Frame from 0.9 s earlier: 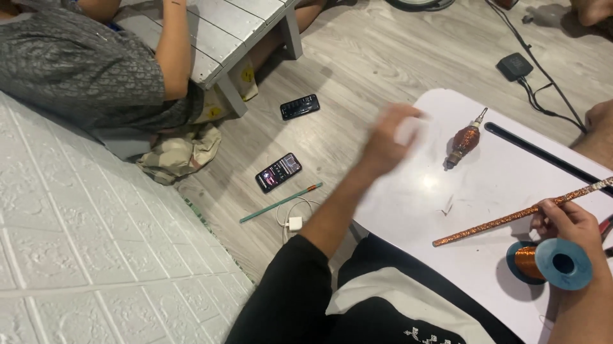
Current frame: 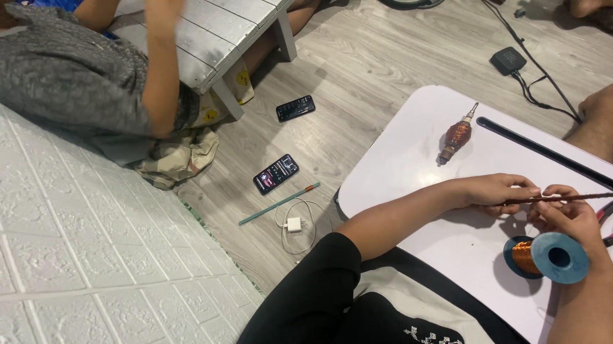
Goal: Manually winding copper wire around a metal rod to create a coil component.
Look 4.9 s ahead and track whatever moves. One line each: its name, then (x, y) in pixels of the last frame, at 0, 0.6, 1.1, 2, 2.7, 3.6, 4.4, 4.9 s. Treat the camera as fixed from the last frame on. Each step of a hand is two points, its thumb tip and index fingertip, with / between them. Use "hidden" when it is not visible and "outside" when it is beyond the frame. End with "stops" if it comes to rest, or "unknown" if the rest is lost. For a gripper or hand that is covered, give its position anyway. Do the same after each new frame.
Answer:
copper-wire-wrapped metal rod: (546, 200) (563, 200) (559, 201) (556, 200) (549, 198) (538, 199) (549, 193) (525, 181)
left hand: (537, 192)/(535, 202) (537, 199)/(532, 201) (537, 201)/(534, 202) (535, 196)/(535, 201) (535, 204)/(540, 198) (553, 190)/(557, 195) (564, 204)/(559, 197) (545, 185)/(543, 180)
right hand: (542, 206)/(546, 189) (541, 208)/(544, 201) (542, 208)/(543, 202) (542, 203)/(546, 196) (535, 211)/(547, 191) (557, 198)/(562, 188) (555, 193)/(544, 192) (564, 198)/(549, 193)

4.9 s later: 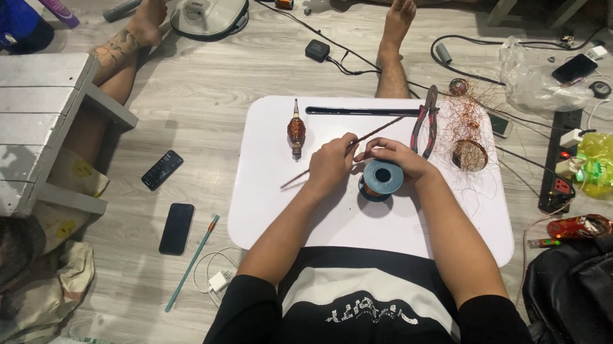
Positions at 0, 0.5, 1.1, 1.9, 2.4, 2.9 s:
copper-wire-wrapped metal rod: (345, 150) (357, 142) (350, 139) (349, 135) (344, 141) (342, 139)
left hand: (356, 147)/(355, 143) (366, 145)/(363, 126) (360, 139)/(363, 134) (365, 138)/(362, 129) (359, 139)/(354, 136) (360, 142)/(361, 134)
right hand: (372, 150)/(366, 150) (380, 154)/(361, 150) (382, 157)/(365, 156) (378, 151)/(371, 147) (380, 140)/(369, 144) (379, 135)/(375, 147)

